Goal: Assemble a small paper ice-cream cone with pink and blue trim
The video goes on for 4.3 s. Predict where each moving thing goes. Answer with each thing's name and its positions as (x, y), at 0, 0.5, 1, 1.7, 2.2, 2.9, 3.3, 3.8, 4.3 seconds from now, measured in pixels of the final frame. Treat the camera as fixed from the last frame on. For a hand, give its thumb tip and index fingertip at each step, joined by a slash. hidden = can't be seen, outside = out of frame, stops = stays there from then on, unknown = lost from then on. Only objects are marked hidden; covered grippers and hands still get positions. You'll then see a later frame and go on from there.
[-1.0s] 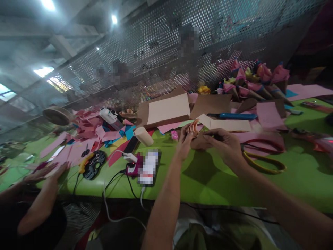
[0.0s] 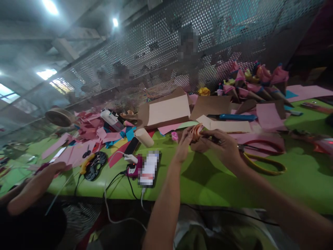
left hand: (192, 133)/(195, 128) (191, 132)/(196, 128) (192, 133)/(195, 136) (196, 134)/(202, 136) (196, 138)/(196, 129) (204, 139)/(197, 131) (208, 141)/(199, 132) (207, 140)/(199, 131) (205, 139)/(198, 132)
right hand: (202, 139)/(200, 135) (202, 140)/(200, 138) (206, 135)/(205, 129) (207, 134)/(206, 131) (203, 135)/(203, 129) (206, 133)/(207, 131) (199, 139)/(202, 129) (200, 138)/(205, 129) (205, 134)/(207, 127)

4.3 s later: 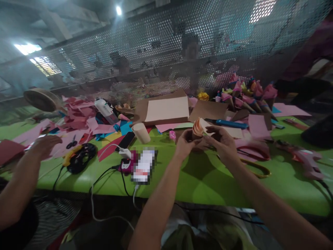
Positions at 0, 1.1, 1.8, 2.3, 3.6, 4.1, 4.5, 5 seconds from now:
right hand: (204, 135)/(206, 129) (207, 135)/(206, 133) (206, 137)/(204, 137) (206, 138)/(203, 138) (204, 137)/(202, 139) (206, 135)/(205, 136) (204, 137)/(204, 138) (206, 136)/(204, 139)

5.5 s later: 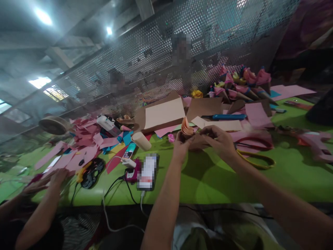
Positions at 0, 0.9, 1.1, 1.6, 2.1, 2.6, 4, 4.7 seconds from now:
right hand: (203, 136)/(200, 134) (195, 143)/(194, 138) (194, 146)/(192, 140) (191, 144)/(190, 140) (192, 143)/(191, 139) (192, 145)/(192, 140) (191, 142)/(193, 140) (193, 141)/(194, 136)

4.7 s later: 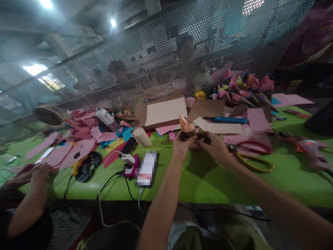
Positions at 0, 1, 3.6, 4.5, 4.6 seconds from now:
brown paper cone with orange swirl: (189, 131) (195, 130) (193, 132) (202, 129) (200, 130)
scissors with red and yellow handles: (245, 152) (245, 152) (232, 150) (247, 153) (247, 153)
right hand: (195, 141)/(195, 136) (194, 141)/(195, 141) (222, 149)/(219, 142) (197, 138)/(198, 134) (196, 139)/(197, 135)

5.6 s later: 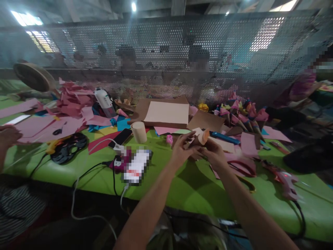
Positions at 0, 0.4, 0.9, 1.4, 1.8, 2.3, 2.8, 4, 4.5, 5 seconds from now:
brown paper cone with orange swirl: (201, 142) (198, 139) (196, 139) (190, 146) (190, 148) (193, 152) (195, 153) (190, 151) (193, 150) (193, 149)
pink ribbon piece: (170, 140) (170, 140) (170, 140) (169, 139) (178, 135) (195, 141) (197, 140) (178, 145) stops
left hand: (199, 147)/(197, 134) (198, 146)/(195, 138) (196, 147)/(194, 139) (174, 144)/(167, 136) (177, 140)/(176, 134) (193, 145)/(189, 139) (200, 147)/(198, 143) (173, 132)/(175, 130) (163, 137)/(162, 132) (181, 137)/(179, 137)
right hand: (195, 148)/(196, 141) (193, 146)/(195, 142) (193, 146)/(195, 141) (190, 154)/(194, 144) (194, 145)/(194, 141) (196, 144)/(196, 141) (197, 145)/(201, 146) (199, 144)/(201, 142) (199, 144)/(199, 142) (196, 144)/(195, 138)

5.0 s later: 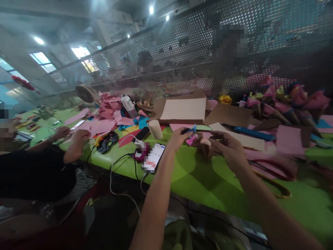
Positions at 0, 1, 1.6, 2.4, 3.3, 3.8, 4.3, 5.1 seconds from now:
brown paper cone with orange swirl: (206, 144) (207, 147) (206, 149) (206, 151) (206, 151) (207, 152) (207, 153) (206, 149)
blue ribbon piece: (193, 129) (208, 134) (206, 136) (208, 140) (210, 140) (211, 142) (210, 142) (206, 137)
left hand: (194, 132)/(192, 132) (208, 137)/(207, 136) (211, 138)/(204, 137) (208, 135)/(205, 136) (210, 142)/(206, 140) (211, 140)/(206, 140) (210, 138)/(208, 139) (210, 140)/(209, 135)
right hand: (208, 139)/(209, 133) (213, 136)/(215, 138) (209, 139)/(216, 141) (211, 138)/(214, 140) (208, 140)/(212, 140) (209, 139)/(212, 139) (212, 138)/(217, 142) (210, 139)/(208, 137)

